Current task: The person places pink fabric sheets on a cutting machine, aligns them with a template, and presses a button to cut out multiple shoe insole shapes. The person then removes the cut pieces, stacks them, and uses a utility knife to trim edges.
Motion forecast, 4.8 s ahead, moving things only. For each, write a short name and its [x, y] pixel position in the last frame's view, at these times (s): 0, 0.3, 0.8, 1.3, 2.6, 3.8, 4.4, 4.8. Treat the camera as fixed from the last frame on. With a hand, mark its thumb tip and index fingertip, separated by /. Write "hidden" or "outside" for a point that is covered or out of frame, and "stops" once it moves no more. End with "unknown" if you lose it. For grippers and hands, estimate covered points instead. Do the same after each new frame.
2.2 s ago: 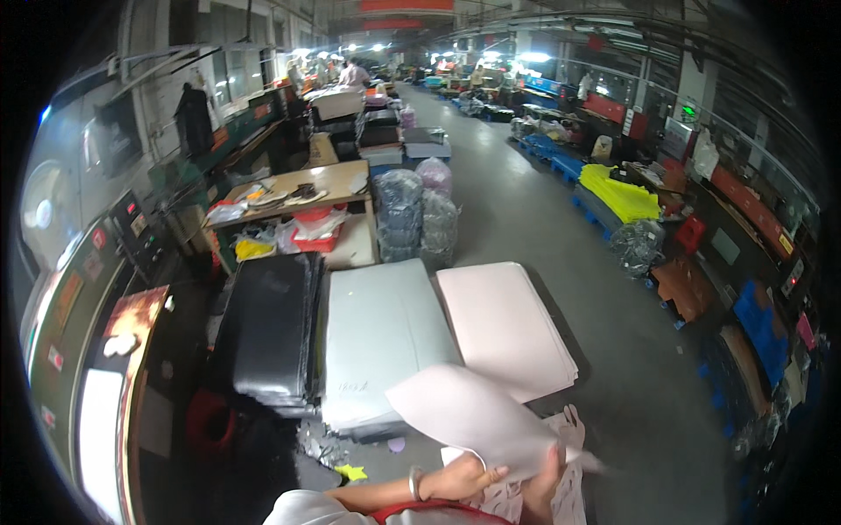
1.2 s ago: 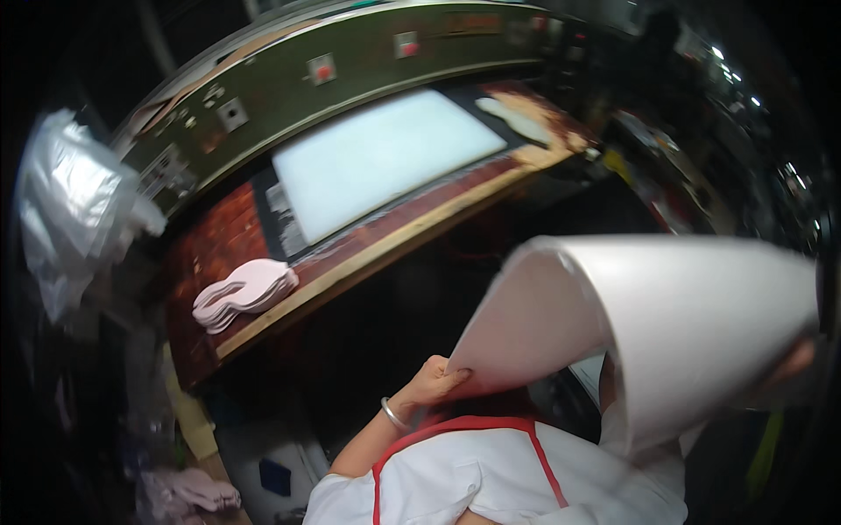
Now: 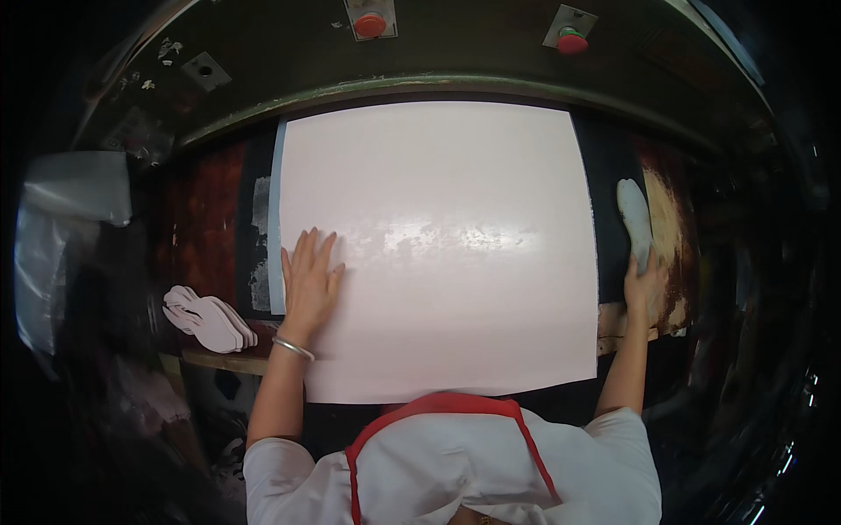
pink fabric sheet: [444, 249] [440, 241] [445, 194] [455, 197] [446, 178] [530, 254] [545, 238] [516, 281]
sole-shaped cutting die: [635, 223] [641, 240] [649, 238] [357, 196] [384, 207] [425, 278] [457, 237] [468, 212]
sliding wooden press table: [420, 322] [420, 322] [420, 322] [420, 322] [447, 256] [477, 455] [485, 386] [501, 313]
left hand: [334, 264]/[324, 233] [353, 260]/[339, 227] [334, 227]/[315, 199] [342, 272]/[317, 245] [345, 281]/[344, 281] [377, 401]/[358, 369] [363, 352]/[349, 320] [387, 359]/[381, 347]
right hand: [632, 253]/[651, 240] [632, 294]/[657, 264] [633, 298]/[664, 278] [379, 258]/[406, 221] [572, 131]/[579, 122] [465, 389]/[478, 289] [498, 318]/[499, 237] [608, 86]/[622, 81]

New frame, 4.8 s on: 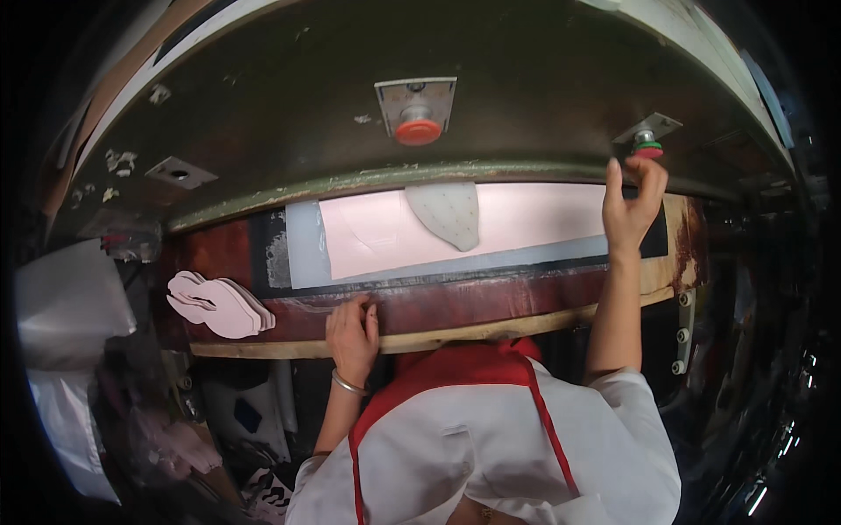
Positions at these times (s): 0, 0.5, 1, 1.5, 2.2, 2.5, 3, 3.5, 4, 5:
sole-shaped cutting die: [444, 210] [444, 210] [444, 210] [434, 280] [500, 248] [518, 165] [518, 165] [508, 223] [549, 282] [532, 148]
sliding wooden press table: [447, 304] [457, 244] [458, 319] [453, 389] [457, 370] [473, 296] [479, 267] [475, 364] [474, 417] [465, 241]
left hand: [367, 307]/[363, 299] [357, 247]/[353, 250] [376, 320]/[371, 325] [402, 401]/[399, 401] [398, 379]/[395, 378] [382, 312]/[380, 317] [364, 279]/[362, 285] [395, 379]/[392, 384] [420, 432]/[417, 433] [367, 261]/[366, 266]
right hand: [612, 162]/[628, 166] [557, 205]/[580, 182] [518, 267]/[526, 252] [450, 353]/[477, 299] [519, 266]/[549, 230] [589, 135]/[618, 146] [533, 273]/[536, 266] [498, 289]/[518, 224] [540, 359]/[574, 303] [572, 116]/[601, 119]

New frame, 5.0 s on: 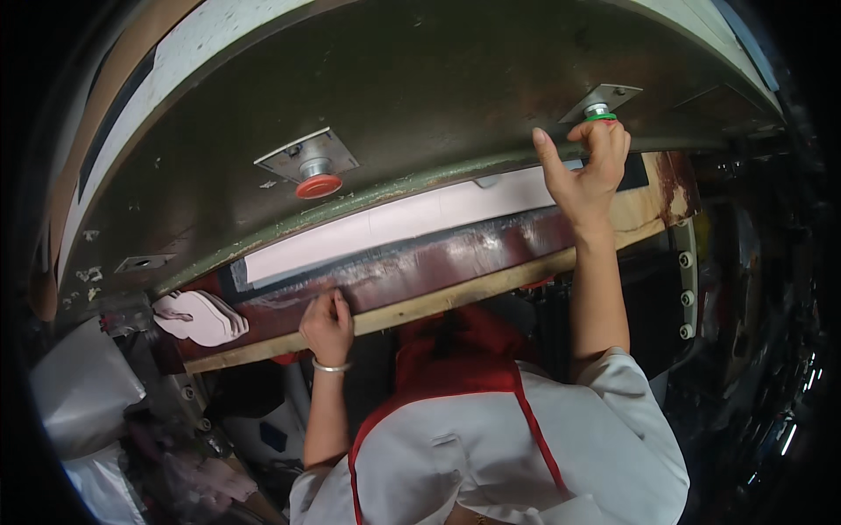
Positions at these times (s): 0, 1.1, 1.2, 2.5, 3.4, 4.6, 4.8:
pink fabric sheet: [414, 218] [414, 218] [414, 218] [414, 218] [414, 218] [380, 102] [372, 109]
sole-shaped cutting die: [488, 180] [492, 255] [490, 275] hidden [445, 44] [601, 143] [602, 166]
sliding wooden press table: [427, 269] [456, 387] [455, 393] [397, 282] [393, 177] [570, 221] [570, 221]
left hand: [337, 296]/[337, 299] [395, 414]/[394, 414] [397, 418]/[396, 418] [319, 304]/[319, 306] [274, 204]/[272, 209] [421, 188]/[416, 127] [493, 199]/[506, 137]
right hand: [536, 135]/[572, 141] [489, 318]/[513, 280] [489, 338]/[514, 307] [475, 147]/[506, 144] [427, 127]/[440, 119] [551, 187]/[576, 166] [520, 192]/[537, 171]

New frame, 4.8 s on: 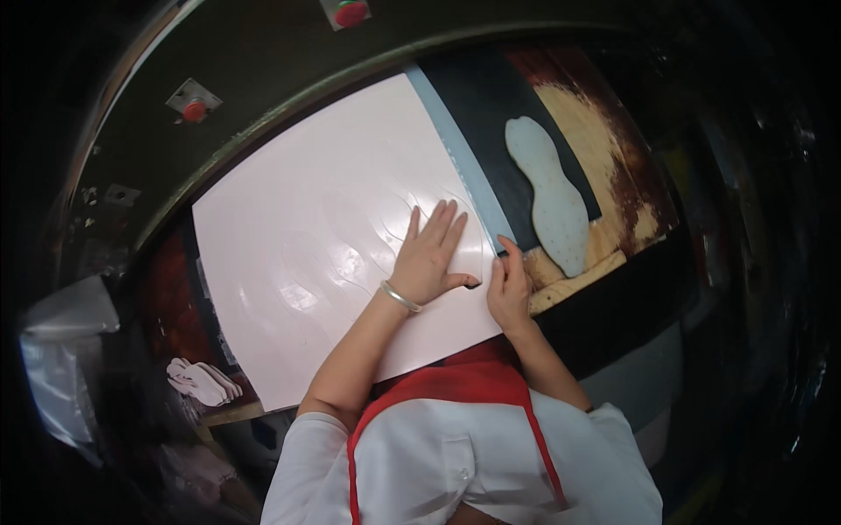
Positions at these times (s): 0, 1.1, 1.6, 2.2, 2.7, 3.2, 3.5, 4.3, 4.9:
pink fabric sheet: [348, 236] [349, 242] [353, 247] [356, 246] [351, 204] [364, 204] [348, 252] [350, 268] [337, 287]
thin bunch of pink shoe cutouts: hidden [259, 237] [210, 275] [366, 326] [298, 295] [299, 284] [135, 250] [313, 354] [201, 372]
left hand: [473, 277]/[465, 220] [270, 257]/[260, 244] [261, 291]/[233, 274] [381, 339]/[383, 316] [312, 290]/[311, 275] [306, 236]/[304, 210] [130, 245]/[118, 230] [346, 399]/[350, 375] [221, 384]/[201, 372]
right hand: [493, 263]/[501, 239] [496, 268]/[505, 244] [403, 320]/[413, 334] [425, 302]/[422, 344] [312, 310]/[331, 318] [318, 287]/[318, 307] [329, 316]/[337, 318] [367, 339]/[374, 378] [332, 404]/[335, 400]

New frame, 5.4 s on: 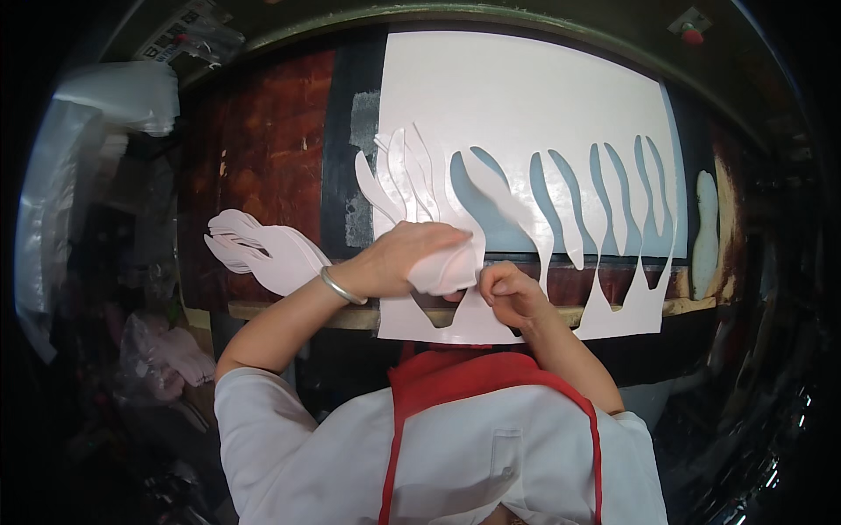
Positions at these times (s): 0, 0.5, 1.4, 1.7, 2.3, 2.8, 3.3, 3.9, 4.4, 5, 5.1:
pink fabric sheet: [526, 177] [546, 150] [544, 174] stops
thick stack of pink shoe cutouts: [267, 252] [267, 252] [267, 252] [267, 252] [267, 252] [267, 252] [267, 252] [293, 278] [301, 302] [211, 228] [220, 238]
thin bunch of pink shoe cutouts: [423, 230] [215, 77] [203, 157] [523, 312] [450, 337] [319, 409] [214, 290] [289, 271] hidden hidden hidden
left hand: [438, 280]/[464, 237] [139, 87]/[143, 61] [74, 105]/[122, 56] [598, 369]/[537, 282] [478, 382]/[394, 343] [316, 419]/[293, 421] [244, 303]/[239, 292] [309, 267]/[307, 234] [301, 308]/[315, 264] [205, 299]/[178, 228] [221, 307]/[180, 231]
right hand: [500, 289]/[490, 304] [489, 297]/[487, 291] [591, 284]/[604, 216] [498, 301]/[509, 199] [480, 342]/[495, 275] [318, 400]/[314, 376] [399, 318]/[402, 303] [349, 287]/[359, 257] [348, 320]/[358, 280] [230, 313]/[255, 212] [231, 288]/[253, 228]

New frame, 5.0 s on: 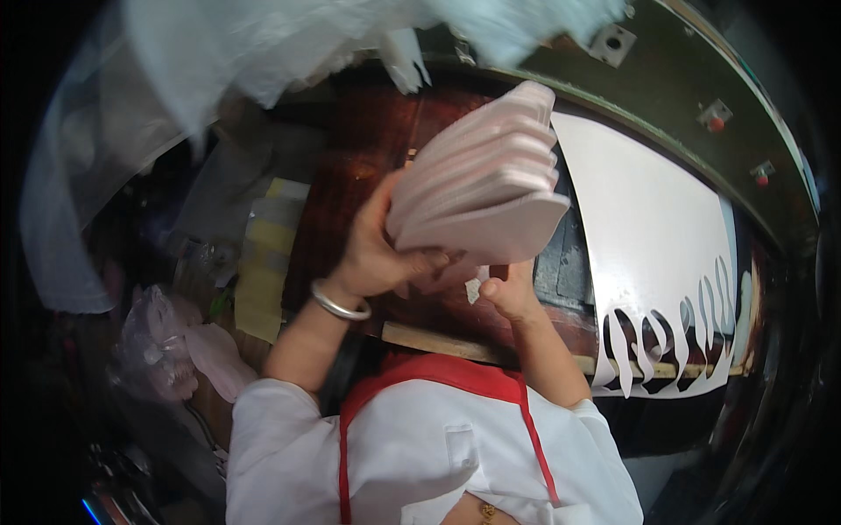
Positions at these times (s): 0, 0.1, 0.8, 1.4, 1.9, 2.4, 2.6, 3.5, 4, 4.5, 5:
thick stack of pink shoe cutouts: [476, 190] [460, 208] [456, 226] [239, 343] [253, 372] [222, 331] [245, 330] [240, 336] hidden hidden hidden
left hand: [446, 262]/[418, 170] [456, 280]/[405, 177] [458, 265]/[412, 202] [266, 348]/[243, 305] [289, 369]/[291, 343] [208, 368]/[209, 362] [226, 372]/[226, 367] [213, 353]/[214, 348] [417, 394]/[427, 386] [559, 471]/[566, 476] [647, 375]/[652, 376]
right hand: [471, 289]/[494, 203] [455, 266]/[453, 222] [492, 239]/[486, 192] [224, 373]/[187, 276] [281, 377]/[276, 327] [254, 336]/[259, 314] [270, 335]/[272, 320] [284, 351]/[288, 343] outside unknown

